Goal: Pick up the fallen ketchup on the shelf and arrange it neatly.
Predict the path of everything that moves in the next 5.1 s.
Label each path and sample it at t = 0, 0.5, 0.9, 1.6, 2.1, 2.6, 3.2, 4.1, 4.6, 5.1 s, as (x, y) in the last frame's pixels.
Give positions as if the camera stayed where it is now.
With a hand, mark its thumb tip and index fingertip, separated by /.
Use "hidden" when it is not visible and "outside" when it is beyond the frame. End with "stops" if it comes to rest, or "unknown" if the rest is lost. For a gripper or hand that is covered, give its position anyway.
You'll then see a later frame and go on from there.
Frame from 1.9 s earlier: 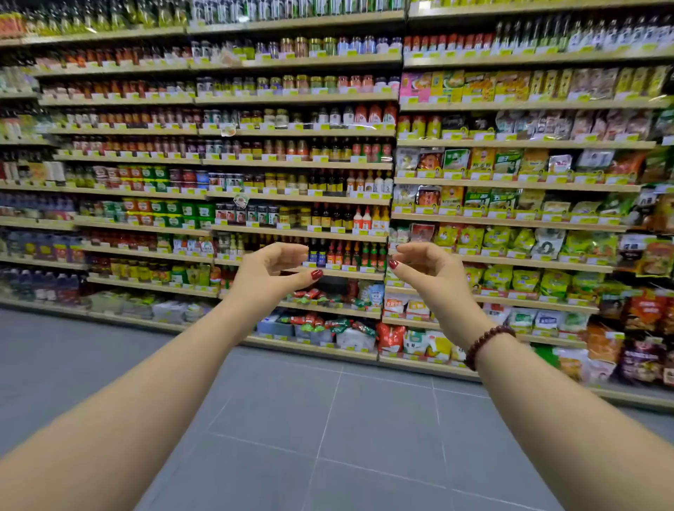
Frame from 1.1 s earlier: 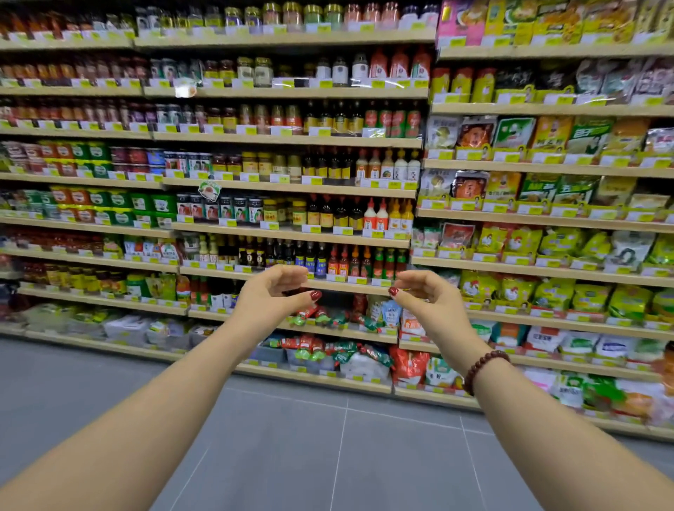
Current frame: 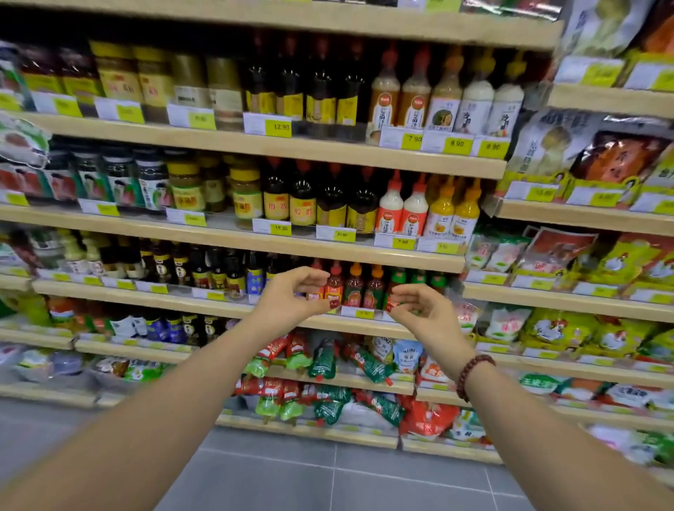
red ketchup pouch with green top: hidden hidden hidden (347, 334) (347, 334) (353, 322) (348, 321) (307, 327) (289, 329) (281, 320)
left hand: (333, 302)/(331, 276) (337, 320)/(334, 306) (327, 353)/(325, 338) (325, 348)/(324, 336) (336, 330)/(333, 317) (351, 318)/(347, 302) (351, 318)/(349, 306) (310, 314)/(308, 306) (281, 330)/(280, 319) (264, 355)/(268, 342)
right hand: (390, 306)/(390, 291) (364, 318)/(363, 308) (353, 350)/(354, 340) (342, 351)/(346, 343) (347, 334)/(353, 325) (350, 336)/(358, 325) (347, 340)/(351, 336) (307, 330)/(314, 324) (290, 332)/(295, 324) (281, 320)/(289, 313)

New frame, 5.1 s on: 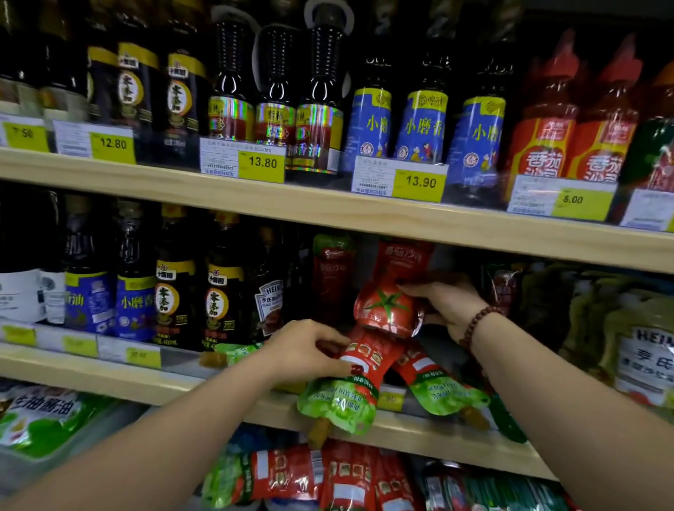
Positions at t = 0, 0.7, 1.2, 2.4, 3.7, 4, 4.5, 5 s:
red ketchup pouch with green top: (394, 287) (339, 274) (331, 286) (334, 280) stops
red ketchup pouch with green top: (353, 379) (352, 374) (354, 371) (358, 374) (394, 337) (387, 332) (390, 320) (391, 310)
left hand: (358, 372)/(356, 344) (356, 369)/(353, 340) (360, 360)/(357, 342) (356, 357)/(353, 355) (375, 349)/(354, 301) (376, 360)/(361, 315) (379, 335)/(361, 300) (381, 328)/(365, 291)
right hand: (393, 287)/(407, 275) (329, 292)/(336, 277) (324, 307)/(331, 283) (351, 304)/(351, 294) (395, 303)/(394, 306) (389, 299)/(390, 305) (379, 384)/(384, 373) (389, 378)/(385, 371)

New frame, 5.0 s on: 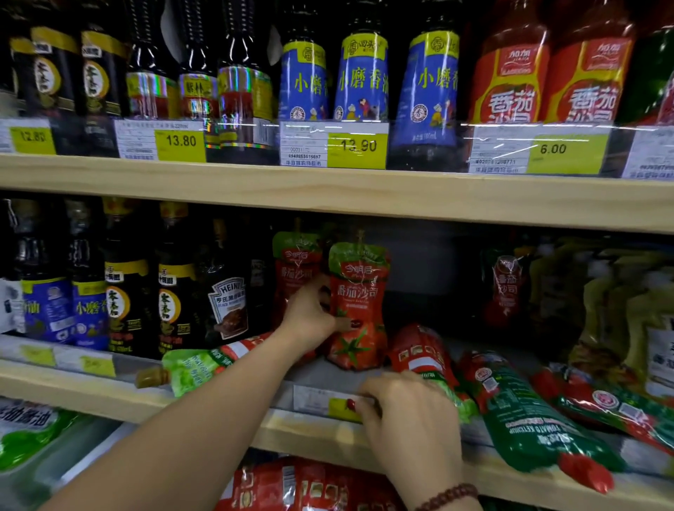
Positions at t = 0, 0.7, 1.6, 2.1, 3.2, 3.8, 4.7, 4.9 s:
red ketchup pouch with green top: (357, 306) (357, 293) (337, 297) stops
red ketchup pouch with green top: (216, 362) (216, 362) (216, 362) (266, 354) (303, 311) (302, 311) (295, 298) (293, 297)
left hand: (357, 327)/(340, 286) (359, 314)/(353, 249) (244, 322)/(245, 308) (206, 345)/(210, 345) (290, 343)/(274, 300) (294, 342)/(273, 263) (288, 331)/(274, 261) (286, 331)/(273, 262)
right hand: (350, 384)/(351, 376) (354, 385)/(364, 377) (275, 383)/(288, 350) (223, 404)/(223, 351) (295, 353)/(324, 321) (318, 402)/(321, 392) stops

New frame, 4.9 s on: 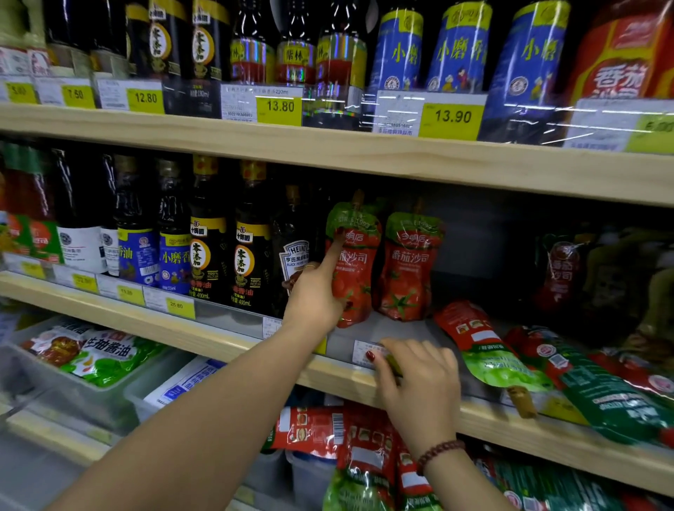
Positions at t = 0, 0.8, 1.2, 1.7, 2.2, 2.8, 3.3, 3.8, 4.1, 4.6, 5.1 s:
red ketchup pouch with green top: (483, 346) (486, 345) (481, 339) (479, 311) (444, 296) (422, 289) (416, 282) (415, 279) (417, 280) (423, 277) (423, 277)
left hand: (345, 293)/(339, 229) (446, 346)/(450, 344) (426, 339)/(441, 340) (474, 329)/(466, 298) (436, 307)/(439, 299) (428, 314)/(419, 283) (410, 328)/(401, 242) (400, 315)/(408, 237) (403, 316)/(410, 240) (457, 340)/(453, 313) (525, 369)/(502, 375)
right hand: (376, 353)/(381, 346) (485, 419)/(485, 346) (522, 386)/(508, 377) (501, 264)/(486, 262) (483, 285)/(466, 232) (425, 366)/(445, 372) (424, 368)/(447, 374) (425, 365)/(448, 373) (426, 365)/(448, 373) (455, 367)/(465, 349) (601, 437)/(589, 372)

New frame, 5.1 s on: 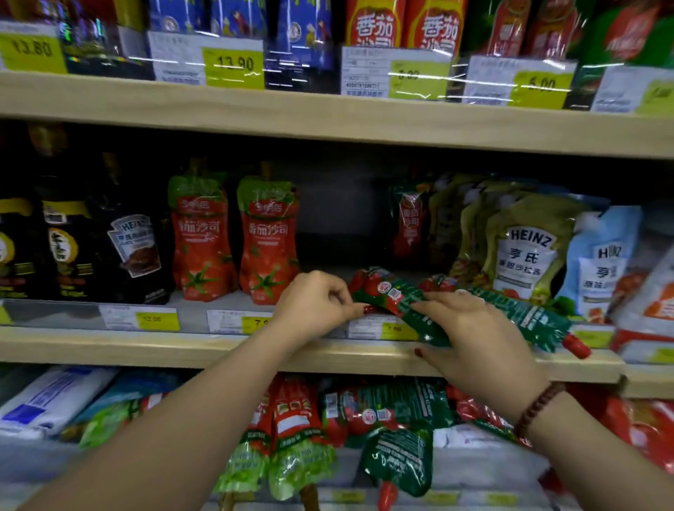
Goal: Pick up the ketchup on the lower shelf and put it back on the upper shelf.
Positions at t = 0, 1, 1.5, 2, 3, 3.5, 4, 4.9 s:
dark green ketchup pouch with red cap: (405, 303) (402, 259) (378, 251) (377, 241) (377, 235) stops
dark green ketchup pouch with red cap: (511, 314) (511, 314) (511, 314) (511, 314) (476, 300) (493, 304) (478, 273) (437, 257)
left hand: (366, 305)/(345, 314) (399, 284)/(393, 254) (374, 292)/(370, 262) (375, 279)/(365, 251) (436, 311)/(437, 309) (430, 298)/(440, 281) (461, 291)/(462, 261) (427, 276)/(422, 247)
right hand: (412, 346)/(406, 296) (409, 223)/(421, 184) (387, 315)/(414, 328) (387, 315)/(409, 325) (465, 322)/(471, 278) (524, 336)/(514, 300) (477, 269)/(473, 249) (442, 324)/(463, 327)

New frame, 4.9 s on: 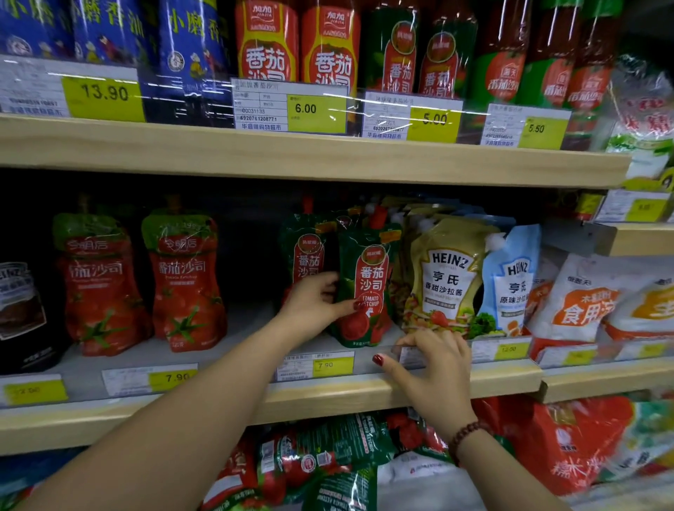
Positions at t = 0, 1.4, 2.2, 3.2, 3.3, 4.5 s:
dark green ketchup pouch with red cap: (366, 284) (370, 271) stops
dark green ketchup pouch with red cap: (321, 451) (321, 451) (321, 451) (301, 457) (300, 458) (350, 397)
left hand: (359, 304)/(353, 274) (362, 310)/(376, 243) (316, 337)/(315, 323) (277, 367)/(272, 354) (277, 367)/(272, 353) (352, 455)/(353, 358)
right hand: (374, 355)/(395, 355) (380, 351)/(397, 353) (375, 358)/(390, 343) (308, 478)/(310, 415) (307, 474)/(312, 420) (349, 388)/(351, 373)

